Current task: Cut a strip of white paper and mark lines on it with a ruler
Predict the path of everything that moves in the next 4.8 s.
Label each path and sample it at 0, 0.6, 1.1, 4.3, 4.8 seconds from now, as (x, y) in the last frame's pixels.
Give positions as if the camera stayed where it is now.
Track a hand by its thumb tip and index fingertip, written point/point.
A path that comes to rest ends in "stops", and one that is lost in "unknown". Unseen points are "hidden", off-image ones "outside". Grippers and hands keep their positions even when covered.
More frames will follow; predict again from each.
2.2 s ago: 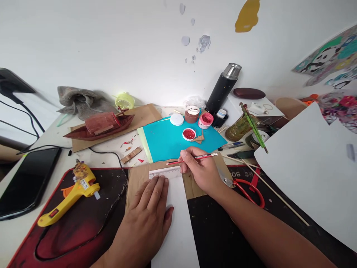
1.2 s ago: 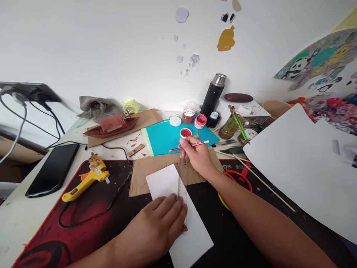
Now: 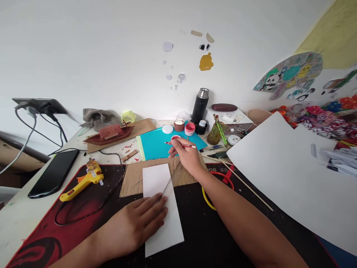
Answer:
clear plastic ruler: (166, 190) (160, 203) (157, 189) stops
red pencil: (181, 144) (172, 161) (170, 158) (146, 106) (146, 116)
creased brown cardboard piece: (167, 173) (162, 172) (162, 171) (143, 113) (144, 112)
left hand: (157, 219)/(167, 211) (160, 236)/(165, 227) (163, 236)/(167, 227) unknown
right hand: (172, 138)/(168, 147) (164, 169)/(163, 161) (162, 171)/(165, 162) (142, 108)/(143, 108) (140, 116)/(143, 119)

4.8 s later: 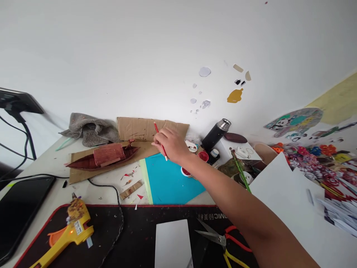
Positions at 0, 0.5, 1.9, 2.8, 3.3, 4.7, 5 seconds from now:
white paper strip: (173, 249) (173, 249) (173, 249) (173, 249) (173, 249) outside (167, 267)
clear plastic ruler: (190, 263) (190, 263) (190, 263) (190, 263) (190, 263) (190, 263) outside
red pencil: (161, 141) (203, 212) (201, 209) (189, 220) (191, 219) (198, 218) (196, 218)
right hand: (153, 140)/(155, 144) (186, 208)/(194, 212) (186, 206)/(193, 208) (179, 221)/(176, 222) (181, 220)/(178, 223) (187, 216)/(184, 219) (185, 218)/(183, 220)

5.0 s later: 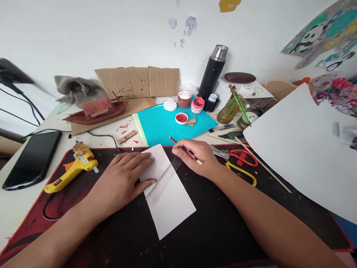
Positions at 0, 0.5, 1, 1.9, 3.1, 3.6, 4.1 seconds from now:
white paper strip: (166, 189) (163, 188) (155, 190) (145, 149) (152, 137) (156, 139) (159, 139)
clear plastic ruler: (165, 179) (166, 182) (162, 183) (173, 188) stops
red pencil: (186, 150) (185, 153) (185, 152) (192, 143) (202, 139) stops
left hand: (155, 181)/(156, 160) (148, 163)/(147, 148) (133, 153)/(133, 148) (107, 138)/(103, 129) (126, 146)/(120, 141) (125, 142)/(124, 136) (140, 136)/(127, 131)
right hand: (173, 149)/(173, 153) (171, 152)/(173, 157) (173, 151)/(174, 156) (180, 140)/(179, 145) (187, 131)/(181, 132) (181, 138)/(179, 135) (181, 137)/(179, 134)

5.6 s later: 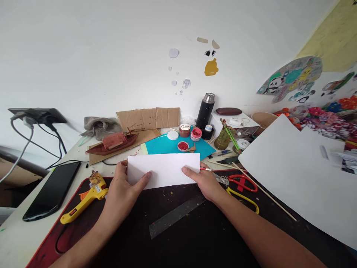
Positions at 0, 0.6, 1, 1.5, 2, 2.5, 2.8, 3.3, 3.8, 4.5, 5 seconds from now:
white paper strip: (164, 170) (162, 170) (163, 171) (164, 172) (164, 172) (164, 172) (164, 172) (163, 173) (163, 172) (149, 164) (163, 188)
red pencil: (202, 168) (202, 169) (203, 169) (203, 169) (203, 169) (202, 169) (202, 169) (202, 169) (202, 169) (202, 160) (205, 159)
left hand: (151, 169)/(134, 165) (151, 171)/(133, 166) (152, 172)/(133, 165) (150, 173)/(133, 167) (148, 172)/(134, 167) (148, 173)/(133, 167) (149, 172)/(133, 166) (148, 171)/(134, 165) (146, 170)/(134, 167) (122, 160)/(123, 158) (143, 171)/(139, 160)
right hand: (181, 167)/(182, 162) (180, 168)/(180, 163) (180, 169)/(180, 165) (180, 168)/(181, 164) (179, 168)/(180, 166) (178, 169)/(179, 168) (178, 170)/(179, 168) (179, 169)/(178, 169) (179, 169)/(178, 169) (195, 151)/(190, 160) (197, 148)/(195, 157)

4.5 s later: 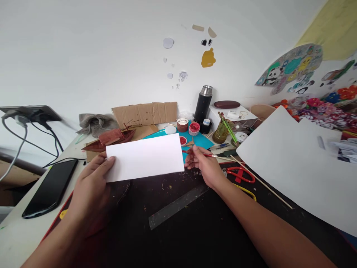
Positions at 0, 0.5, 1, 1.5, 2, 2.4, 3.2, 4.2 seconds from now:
white paper strip: (146, 158) (161, 182) (167, 182) (167, 180) (167, 181) (167, 181) (165, 186) (168, 182)
red pencil: (200, 153) (203, 152) (199, 153) (198, 154) (198, 153) (195, 157) (186, 170) (187, 169)
left hand: (119, 155)/(121, 154) (141, 165)/(137, 155) (144, 169)/(141, 156) (144, 167)/(140, 155) (146, 167)/(139, 156) (169, 225)/(161, 209) (157, 218)/(158, 212) (157, 193)/(156, 188)
right hand: (192, 145)/(188, 154) (195, 141)/(193, 151) (192, 144)/(190, 154) (191, 146)/(189, 154) (192, 146)/(189, 154) (183, 154)/(185, 160) (177, 173)/(177, 175) (178, 169)/(177, 171)

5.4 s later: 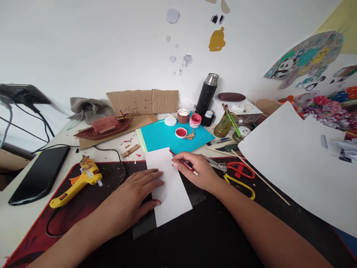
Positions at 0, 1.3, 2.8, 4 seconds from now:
clear plastic ruler: (170, 215) (170, 215) hidden (179, 249)
red pencil: (184, 162) (188, 158) (180, 168) (180, 169)
left hand: (158, 200)/(166, 184) (157, 226)/(148, 212) unknown
right hand: (173, 163)/(172, 164) (178, 156)/(176, 159) (169, 172)/(167, 171) (169, 172)/(166, 172)

